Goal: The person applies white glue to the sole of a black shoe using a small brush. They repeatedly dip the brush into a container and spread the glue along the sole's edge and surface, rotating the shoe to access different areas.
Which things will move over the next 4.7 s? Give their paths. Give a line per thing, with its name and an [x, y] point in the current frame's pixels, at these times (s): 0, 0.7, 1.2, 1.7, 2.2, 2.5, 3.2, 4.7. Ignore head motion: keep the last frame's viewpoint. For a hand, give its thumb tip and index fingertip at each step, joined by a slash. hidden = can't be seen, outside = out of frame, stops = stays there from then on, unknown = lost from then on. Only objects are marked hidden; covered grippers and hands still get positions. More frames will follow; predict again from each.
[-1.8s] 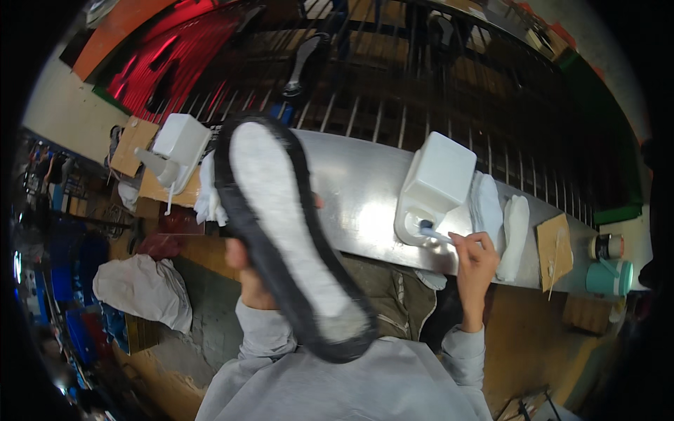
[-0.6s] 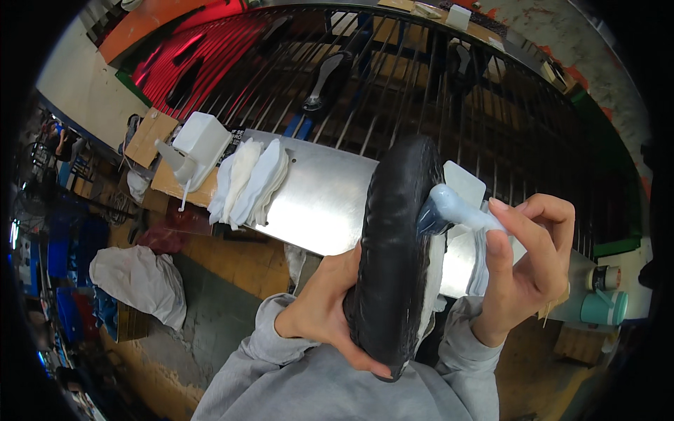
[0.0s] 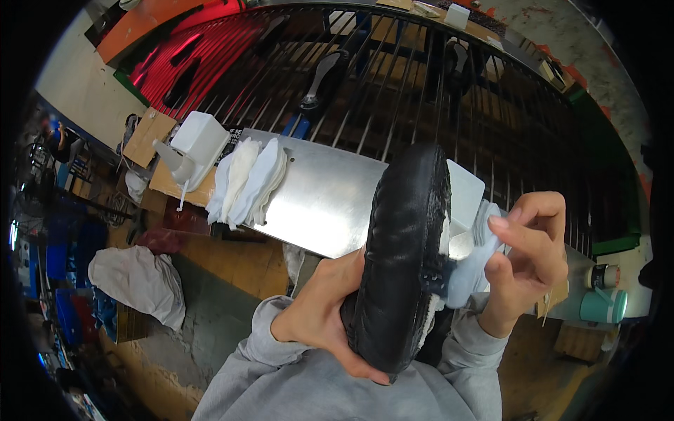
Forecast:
black shoe with white padded sole: [402, 260] [393, 251] [370, 248] [347, 249] [333, 246] [334, 245] [346, 265] [342, 323]
small light-blue glue brush: [479, 258] [460, 313] [448, 322] [446, 343] [457, 313] [444, 295] [451, 317] [399, 306]
left hand: [381, 377]/[406, 255] [373, 376]/[379, 200] [374, 361]/[367, 204] [317, 315]/[341, 216] [273, 250]/[319, 186] [284, 252]/[320, 180] [279, 225]/[339, 204] [347, 245]/[403, 265]
right hand: [458, 263]/[489, 221] [451, 311]/[470, 272] [446, 321]/[457, 286] [441, 333]/[450, 303] [454, 319]/[455, 290] [441, 303]/[453, 269] [443, 326]/[450, 286] [396, 308]/[386, 278]

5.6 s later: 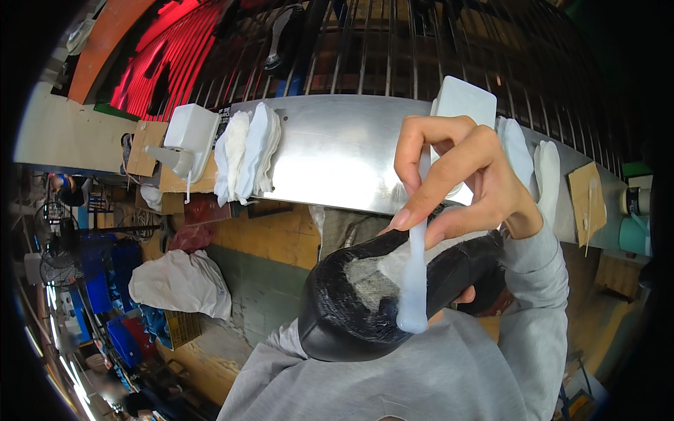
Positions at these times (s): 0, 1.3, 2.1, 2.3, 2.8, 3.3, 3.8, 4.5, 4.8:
black shoe with white padded sole: [384, 289] [185, 149] [323, 145] [366, 155] [407, 173] [373, 154] [361, 151] [284, 153] [296, 153]
small light-blue glue brush: [416, 258] [466, 178] [467, 179] [487, 145] [556, 134] [508, 240] [510, 265] [503, 268] [496, 203]
left hand: [415, 215]/[470, 252] [163, 305]/[150, 126] [371, 191]/[338, 232] [375, 184]/[379, 261] [408, 192]/[413, 315] [414, 193]/[408, 321] [406, 196]/[393, 265] [339, 152]/[252, 153] [361, 167]/[301, 177]
right hand: [428, 262]/[404, 223] [477, 186]/[484, 177] [459, 197]/[489, 142] [468, 168]/[510, 103] [525, 140]/[570, 66] [496, 240]/[521, 168] [498, 268]/[518, 208] [483, 268]/[500, 219] [483, 220]/[508, 168]

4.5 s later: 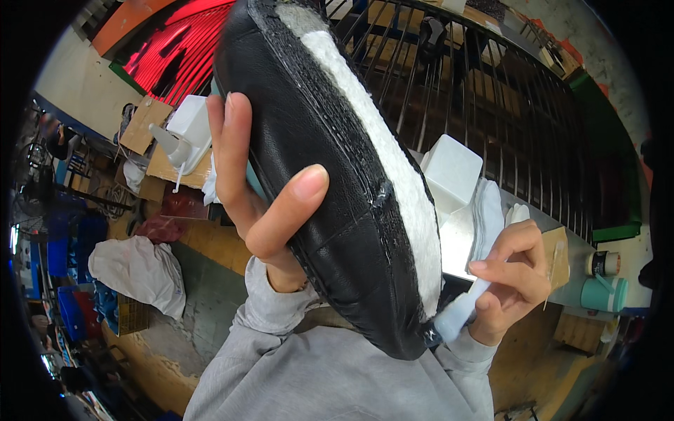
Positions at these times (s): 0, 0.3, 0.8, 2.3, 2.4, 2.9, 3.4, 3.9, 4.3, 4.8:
black shoe with white padded sole: [332, 174] [338, 175] [351, 183] [363, 213] [366, 212] [375, 239] [383, 275] [384, 280] [359, 283] [338, 282]
small light-blue glue brush: [469, 298] [470, 246] [475, 278] [458, 268] [458, 275] [437, 276] [404, 271] [410, 275] [406, 271] [391, 272]
left hand: [368, 184]/[314, 167] [377, 199]/[348, 195] [359, 200]/[368, 222] [371, 177]/[325, 114] [367, 178]/[326, 119] [372, 224]/[349, 159] [390, 292]/[407, 256] [388, 326]/[420, 270] [374, 316]/[412, 249] [327, 311]/[387, 235]
right hand: [452, 296]/[471, 259] [457, 259]/[484, 220] [458, 282]/[484, 238] [446, 277]/[470, 230] [443, 277]/[467, 235] [416, 281]/[430, 235] [396, 268]/[398, 223] [412, 271]/[415, 229] [412, 267]/[414, 237] [405, 265]/[400, 243]

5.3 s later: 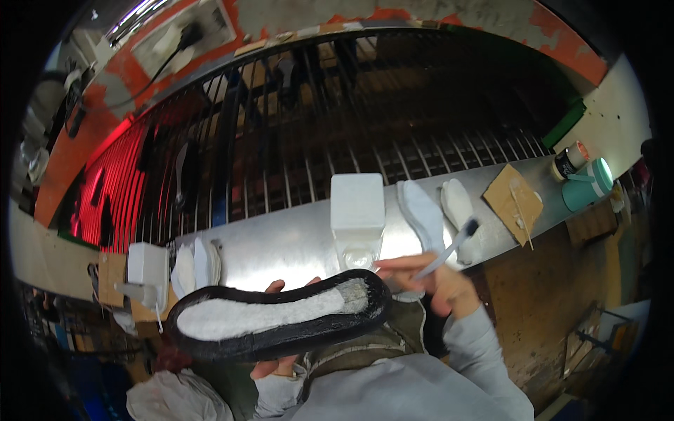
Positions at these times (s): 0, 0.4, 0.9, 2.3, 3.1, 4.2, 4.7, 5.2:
black shoe with white padded sole: [279, 315] [351, 230] [425, 108] [414, 123] stops
black shoe with gray sole: hidden hidden hidden [502, 114] [241, 304] [282, 299] [295, 296] [316, 295]
small light-blue glue brush: [445, 253] [479, 210] [449, 108] [515, 96] [385, 245] [408, 253] [338, 274] [345, 222]
left hand: [251, 389]/[280, 282] [378, 322]/[367, 251] [318, 289]/[323, 272] [300, 263]/[302, 248] [206, 313]/[264, 277] [224, 316]/[263, 276] [253, 322]/[304, 273] [255, 315]/[310, 276]
right hand: [451, 319]/[377, 268] [450, 230]/[420, 216] [432, 121]/[452, 119] [512, 111]/[519, 98] [409, 246]/[406, 242] [404, 257]/[404, 242] [357, 278]/[349, 242] [364, 234]/[364, 201]

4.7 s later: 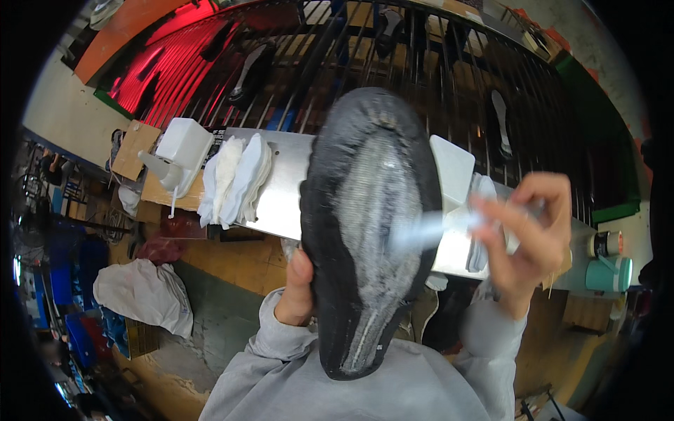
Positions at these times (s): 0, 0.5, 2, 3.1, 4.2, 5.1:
black shoe with gray sole: [369, 232] [394, 239] [238, 253] [383, 228] [410, 246] [396, 236]
small light-blue glue brush: [442, 225] [474, 175] [443, 230] [457, 234] [502, 214] [485, 281]
left hand: [313, 245]/[379, 210] [323, 238]/[384, 216] [173, 276]/[242, 173] [377, 349]/[397, 246] [383, 357]/[405, 254] [377, 365]/[395, 207]
right hand: [456, 238]/[476, 196] [481, 196]/[509, 164] [450, 241]/[455, 232] [440, 254]/[478, 201] [477, 226]/[513, 176] [479, 296]/[504, 232]

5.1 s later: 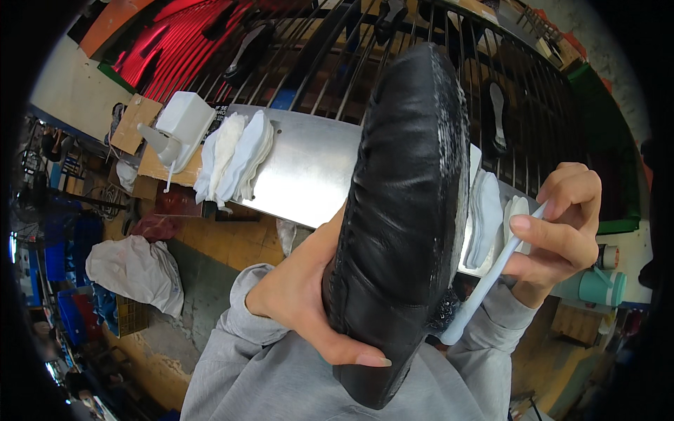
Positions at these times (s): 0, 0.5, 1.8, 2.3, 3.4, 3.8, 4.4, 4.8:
black shoe with gray sole: [400, 221] [383, 211] [318, 186] [324, 200] [351, 234] [358, 263] [352, 271] [339, 284]
small light-blue glue brush: [490, 276] [483, 285] [460, 265] [461, 274] [461, 288] [428, 269] [390, 253] [395, 256]
left hand: [370, 357]/[401, 190] [375, 352]/[383, 186] [331, 300]/[330, 192] [323, 310]/[339, 202] [291, 196]/[342, 174] [326, 201]/[385, 208] [331, 209]/[390, 225] [364, 222]/[408, 235]
right hand: [481, 291]/[514, 226] [476, 296]/[507, 239] [446, 273]/[474, 229] [448, 273]/[478, 224] [445, 299]/[464, 250] [415, 281]/[424, 228] [392, 255]/[395, 211] [391, 262]/[389, 222]

